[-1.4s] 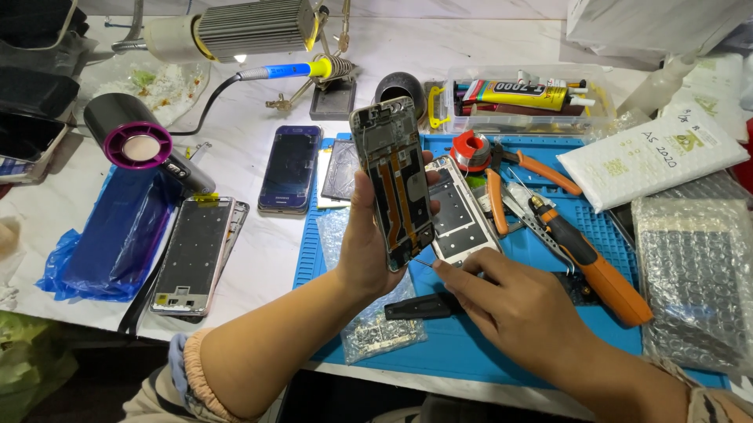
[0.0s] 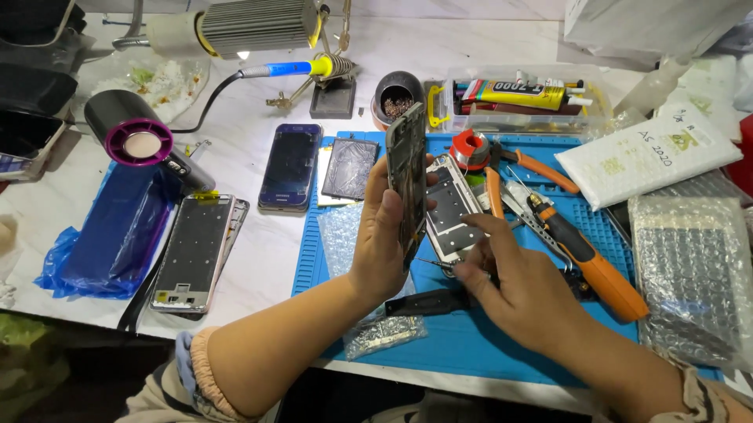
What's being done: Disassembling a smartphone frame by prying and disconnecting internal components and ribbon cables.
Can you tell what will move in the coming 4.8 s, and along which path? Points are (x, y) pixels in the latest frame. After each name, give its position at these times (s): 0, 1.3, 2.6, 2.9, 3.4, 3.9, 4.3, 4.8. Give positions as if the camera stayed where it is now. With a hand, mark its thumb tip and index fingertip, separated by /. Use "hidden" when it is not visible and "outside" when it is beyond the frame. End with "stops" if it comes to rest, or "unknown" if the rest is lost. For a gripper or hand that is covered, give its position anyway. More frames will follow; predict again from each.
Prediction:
opened smartphone frame with orange ribbon cables: (407, 186) (405, 200) (401, 187) (412, 191) (390, 169) (388, 164) (393, 167) (438, 176)
precision screwdriver: (467, 271) (465, 283) (490, 239) (488, 238) (472, 254) (448, 259) (446, 262) (457, 264)
left hand: (392, 194)/(408, 155) (372, 188)/(415, 170) (385, 163)/(412, 164) (386, 167)/(430, 167) (354, 150)/(410, 141) (356, 151)/(412, 135) (363, 159)/(418, 141) (416, 220)/(443, 167)
right hand: (460, 268)/(465, 221) (442, 284)/(443, 272) (474, 243)/(474, 231) (475, 244)/(473, 226) (458, 254)/(442, 230) (459, 274)/(432, 241) (460, 274)/(428, 247) (458, 259)/(442, 250)

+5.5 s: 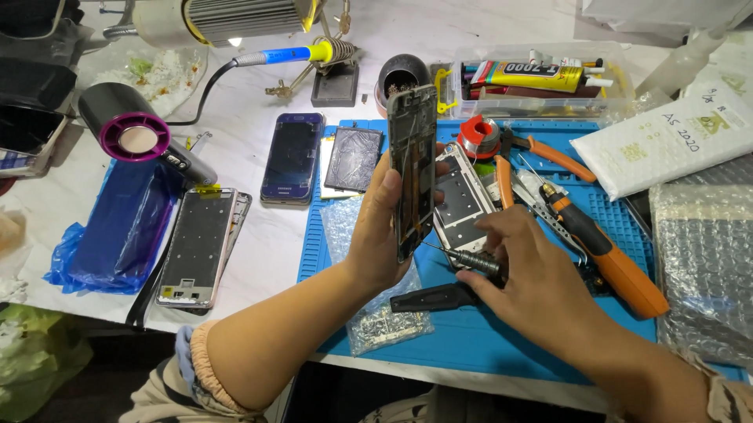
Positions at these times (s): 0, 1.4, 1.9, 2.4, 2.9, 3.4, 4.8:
opened smartphone frame with orange ribbon cables: (413, 172) (404, 166) (416, 174) (417, 176) (426, 179) (427, 173) (423, 182)
precision screwdriver: (473, 262) (506, 225) (507, 231) (487, 239) (458, 271) (464, 275) (466, 274)
left hand: (396, 172)/(427, 140) (382, 159)/(419, 144) (389, 159)/(447, 155) (387, 158)/(448, 152) (394, 165)/(459, 159) (411, 191)/(436, 147) (411, 189)/(432, 156)
right hand: (465, 278)/(479, 224) (509, 254)/(476, 217) (525, 256)/(480, 212) (488, 254)/(483, 230) (462, 284)/(443, 253) (461, 282)/(440, 255) (470, 268)/(475, 299)

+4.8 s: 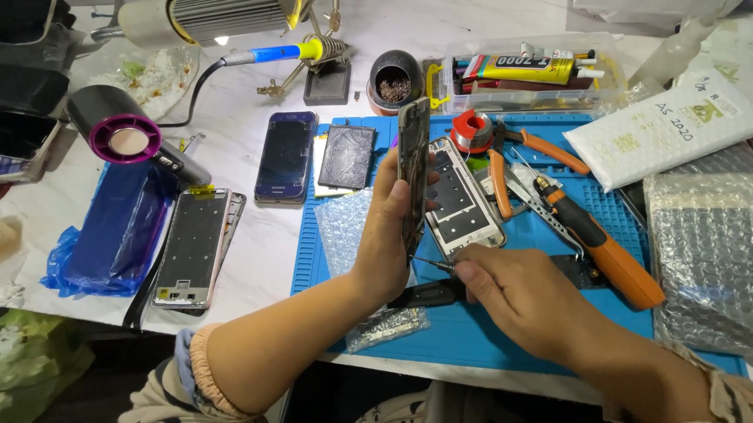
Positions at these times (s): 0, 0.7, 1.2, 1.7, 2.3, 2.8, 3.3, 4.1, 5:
opened smartphone frame with orange ribbon cables: (413, 179) (415, 177) (405, 196) (409, 185) (404, 180) (405, 180) (419, 183) (423, 188) (429, 191)
precision screwdriver: (459, 270) (454, 276) (451, 278) (464, 273) (467, 272) (465, 270) (506, 234) (476, 255) (453, 275)
left hand: (400, 185)/(422, 153) (408, 214)/(419, 156) (400, 175)/(420, 171) (402, 190)/(416, 147) (393, 178)/(413, 146) (391, 174)/(416, 147) (402, 166)/(434, 159) (396, 166)/(450, 166) (404, 176)/(448, 170)
right hand: (463, 264)/(468, 295) (452, 269)/(459, 300) (450, 267)/(462, 292) (440, 306)/(463, 225) (444, 309)/(470, 218) (453, 288)/(447, 242) (514, 253)/(481, 222) (477, 269)/(455, 235) (462, 285)/(435, 253)

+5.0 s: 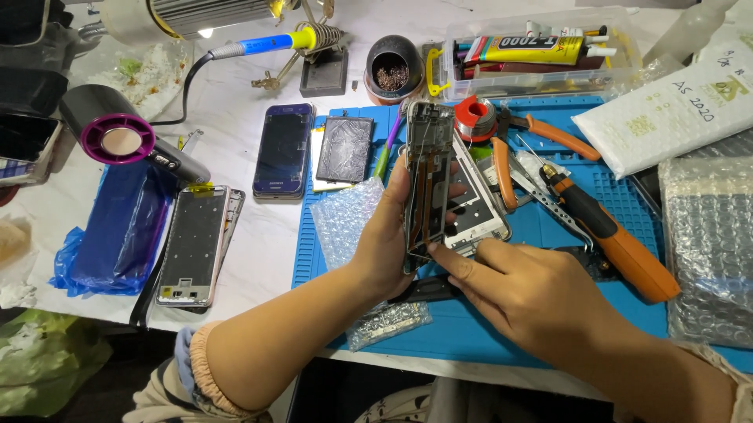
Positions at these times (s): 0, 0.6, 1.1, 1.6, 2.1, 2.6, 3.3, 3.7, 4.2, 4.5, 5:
opened smartphone frame with orange ribbon cables: (427, 183) (424, 193) (420, 188) (428, 184) (420, 180) (417, 182) (422, 179) (419, 180) (413, 178) (423, 182) (428, 185)
precision screwdriver: (453, 270) (463, 270) (465, 269) (468, 281) (456, 269) (455, 269) (479, 271) (466, 274) (479, 310) (471, 263) (466, 266)
left hand: (400, 168)/(448, 160) (395, 166)/(444, 171) (389, 163)/(443, 167) (405, 183)/(435, 156) (398, 176)/(429, 157) (397, 177)/(424, 155) (423, 187)/(426, 153) (420, 183)/(421, 149) (407, 169)/(421, 152) (415, 171)/(436, 161) (420, 175)/(436, 161)
right hand: (463, 280)/(434, 248) (478, 257)/(432, 257) (473, 260)/(431, 254) (459, 291)/(433, 259) (442, 279)/(465, 275) (438, 280)/(487, 288) (468, 278)/(494, 230) (450, 298)/(472, 240) (456, 327)/(441, 274) (470, 273)/(450, 249) (465, 277)/(448, 252)

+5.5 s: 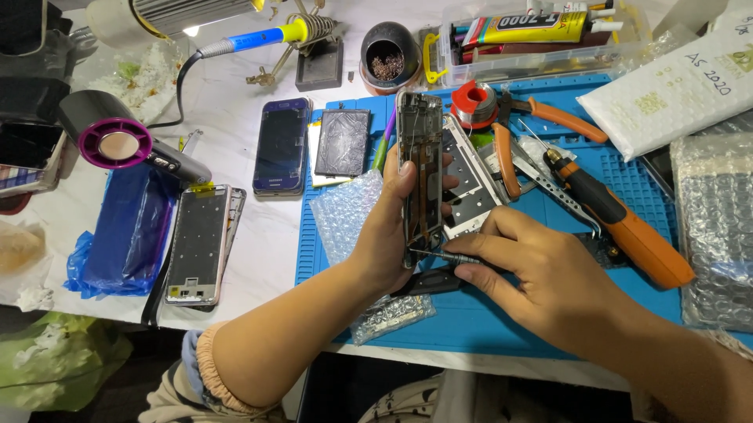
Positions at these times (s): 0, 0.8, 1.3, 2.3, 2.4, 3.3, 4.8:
opened smartphone frame with orange ribbon cables: (420, 179) (407, 170) (411, 171) (404, 173) (404, 172) (381, 164) (397, 173)
precision screwdriver: (461, 258) (467, 259) (471, 262) (520, 207) (520, 207) (483, 220) (463, 244)
left hand: (414, 168)/(431, 151) (407, 175)/(410, 135) (406, 171)/(415, 137) (393, 160)/(410, 143) (391, 161)/(409, 140) (340, 150)/(420, 130) (346, 147)/(424, 133)
right hand: (464, 269)/(444, 246) (453, 297)/(463, 186) (464, 285)/(474, 186) (524, 233)/(491, 201) (525, 236)/(491, 197) (486, 240)/(479, 209) (471, 267)/(454, 219)

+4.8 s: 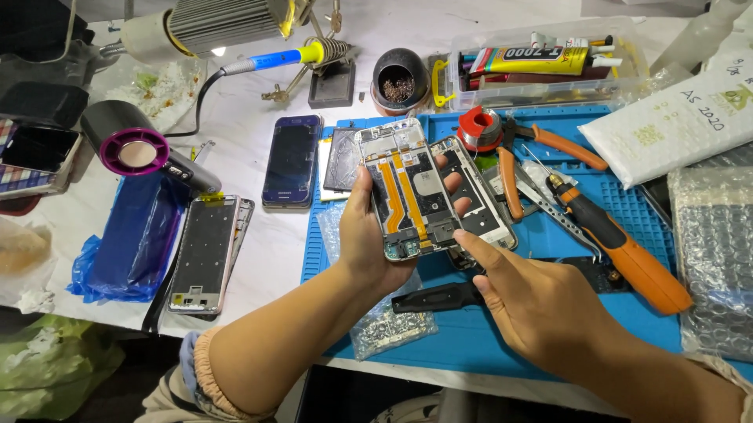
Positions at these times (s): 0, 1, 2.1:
precision screwdriver: (471, 261) (485, 256) (458, 287)
left hand: (361, 163)/(435, 154) (376, 167)/(450, 163) (353, 202)/(421, 155)
right hand: (478, 285)/(463, 237) (486, 276)/(479, 228) (457, 302)/(438, 253)

